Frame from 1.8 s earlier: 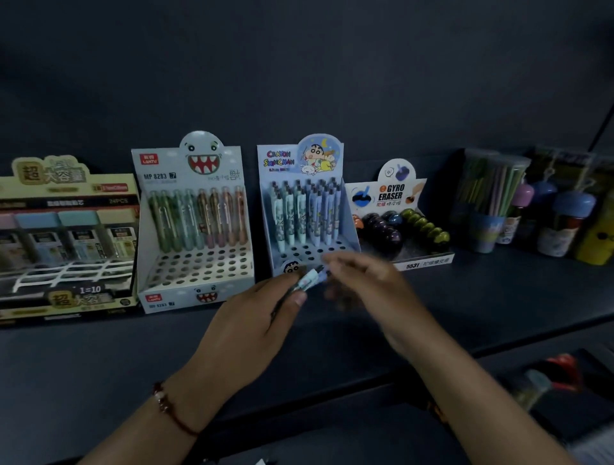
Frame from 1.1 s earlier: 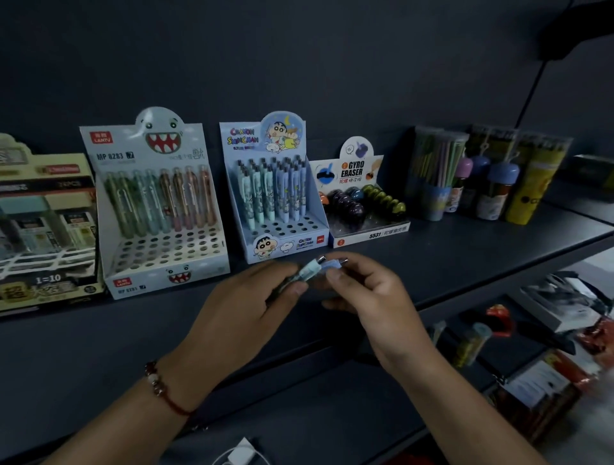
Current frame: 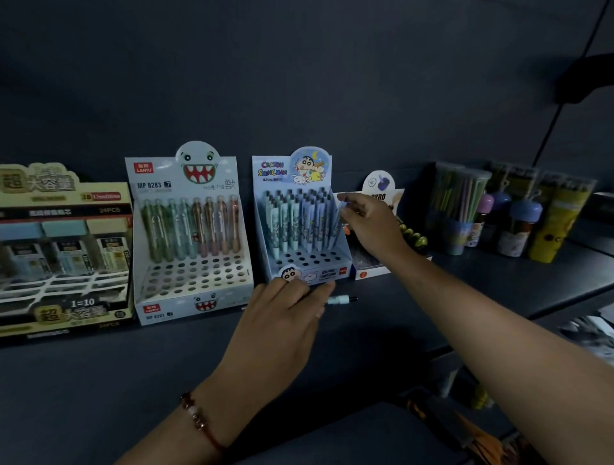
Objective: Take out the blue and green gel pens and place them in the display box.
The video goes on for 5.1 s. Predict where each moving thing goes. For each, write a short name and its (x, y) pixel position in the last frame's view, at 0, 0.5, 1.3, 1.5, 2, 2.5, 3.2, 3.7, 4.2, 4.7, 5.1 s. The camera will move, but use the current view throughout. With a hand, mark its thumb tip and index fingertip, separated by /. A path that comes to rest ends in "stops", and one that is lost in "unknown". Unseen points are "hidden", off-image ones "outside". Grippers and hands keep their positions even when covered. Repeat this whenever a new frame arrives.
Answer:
mint green cartoon gel pen: (329, 300) (327, 296) (319, 311) (326, 321) (333, 247) (290, 234) (285, 234) hidden hidden hidden hidden
left hand: (314, 307)/(326, 281) (313, 304)/(324, 276) (313, 322)/(324, 312) (336, 332)/(333, 325) (288, 317)/(294, 283) (278, 316)/(290, 270) (282, 325)/(295, 290) outside unknown
right hand: (344, 206)/(338, 196) (334, 209)/(336, 207) (341, 323)/(338, 300) (345, 322)/(343, 308) (357, 226)/(355, 213) (297, 212)/(296, 204) (285, 217)/(289, 199) (597, 397)/(584, 361) unknown

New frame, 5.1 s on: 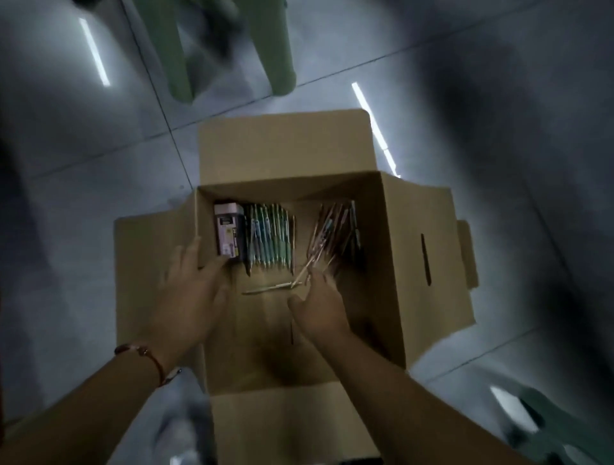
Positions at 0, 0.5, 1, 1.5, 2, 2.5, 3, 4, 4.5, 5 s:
mint green cartoon gel pen: (355, 226) (355, 226) (348, 216) (276, 230) (223, 198) (220, 210) (220, 207) hidden hidden hidden
mint green cartoon gel pen: hidden hidden hidden hidden hidden (318, 241) (301, 237) hidden hidden hidden
left hand: (219, 295)/(223, 259) (257, 260)/(267, 240) (270, 244)/(273, 228) (285, 228)/(286, 231) (235, 186)/(245, 204) (232, 199)/(243, 216) (229, 203)/(240, 214) unknown
right hand: (291, 294)/(307, 271) (313, 262)/(328, 253) (333, 238)/(340, 232) (273, 248)/(277, 252) (301, 237)/(300, 238) (314, 246)/(319, 248) (303, 229)/(304, 236) unknown

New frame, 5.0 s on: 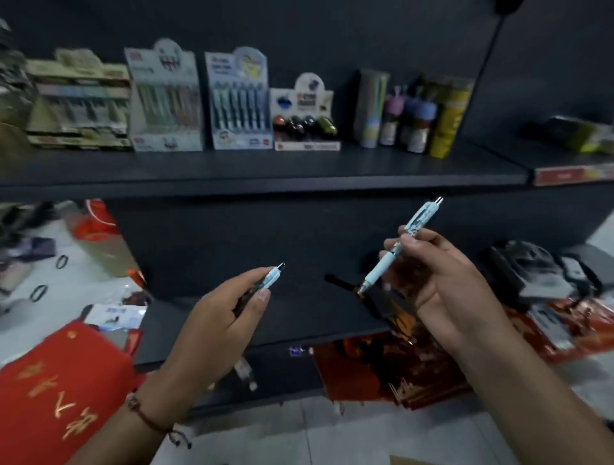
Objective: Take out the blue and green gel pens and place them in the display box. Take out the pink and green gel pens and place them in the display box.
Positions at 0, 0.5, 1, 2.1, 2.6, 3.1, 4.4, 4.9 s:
mint green cartoon gel pen: (267, 281) (168, 139) (199, 133) (198, 123) (219, 97) (220, 107) hidden hidden
mint green cartoon gel pen: (400, 246) (237, 113) (246, 104) hidden hidden hidden hidden hidden
left hand: (264, 294)/(276, 274) (165, 142)/(173, 129) (197, 133)/(206, 125) (191, 124)/(203, 130) (193, 132)/(208, 123) (202, 143)/(214, 125) (332, 223)/(350, 216) outside
right hand: (400, 242)/(408, 235) (237, 110)/(242, 107) (246, 101)/(247, 102) (205, 123)/(198, 116) (232, 71)/(226, 72) (222, 88)/(227, 88) (372, 248)/(385, 237) outside

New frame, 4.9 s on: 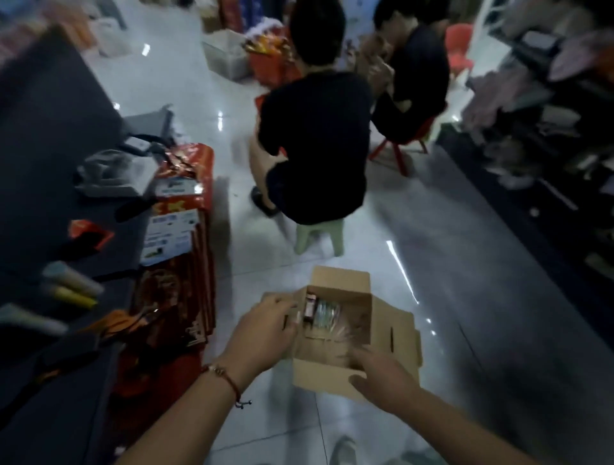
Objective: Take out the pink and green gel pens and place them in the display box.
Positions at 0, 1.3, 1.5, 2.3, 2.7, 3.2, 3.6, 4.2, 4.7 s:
brownish pink gel pen: hidden hidden hidden hidden (311, 324) (311, 324) (310, 333) (317, 303) (309, 255)
pink gel pen: hidden hidden hidden (313, 309) (301, 302) (301, 318) (294, 311) (299, 296) (277, 249)
pink gel pen: hidden hidden hidden hidden (299, 308) (297, 319) (291, 311) (297, 297) (277, 240)
left hand: (295, 319)/(298, 305) (310, 324)/(307, 317) (310, 325)/(308, 315) (322, 303)/(321, 314) (303, 298)/(304, 301) (307, 312)/(309, 312) (300, 310)/(296, 314) (302, 299)/(302, 290) (285, 246)/(285, 238)
right hand: (348, 376)/(343, 357) (336, 331)/(347, 341) (337, 329)/(345, 334) (310, 314)/(309, 315) (310, 325)/(308, 323) (311, 308)/(304, 308) (316, 338)/(313, 332) (321, 307)/(319, 305) (326, 269)/(316, 265)

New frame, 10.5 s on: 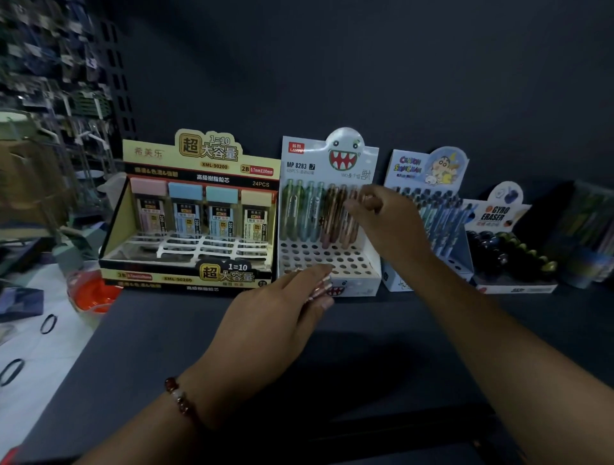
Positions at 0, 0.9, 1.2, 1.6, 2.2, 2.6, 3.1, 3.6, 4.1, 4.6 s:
pink gel pen: (321, 290) (377, 289) (417, 239) (381, 214) (367, 216) (364, 218) (361, 218) (373, 218) hidden hidden
pink gel pen: (323, 280) (331, 283) (330, 285) (320, 293) (326, 285) (328, 289) (318, 279) (333, 296) (374, 231) (351, 217)
left hand: (332, 296)/(335, 257) (329, 296)/(341, 257) (334, 292)/(335, 265) (329, 291)/(332, 269) (327, 290)/(331, 271) (326, 289)/(333, 275) (319, 281)/(326, 265) (324, 303)/(348, 276) (336, 308)/(337, 270) (325, 312)/(319, 265)
right hand: (350, 201)/(357, 196) (416, 268)/(406, 259) (463, 219)/(455, 207) (405, 189)/(399, 174) (378, 190)/(375, 178) (370, 197)/(369, 183) (371, 198)/(371, 191) (339, 300)/(334, 284) (409, 212)/(400, 195) (360, 200)/(359, 180)

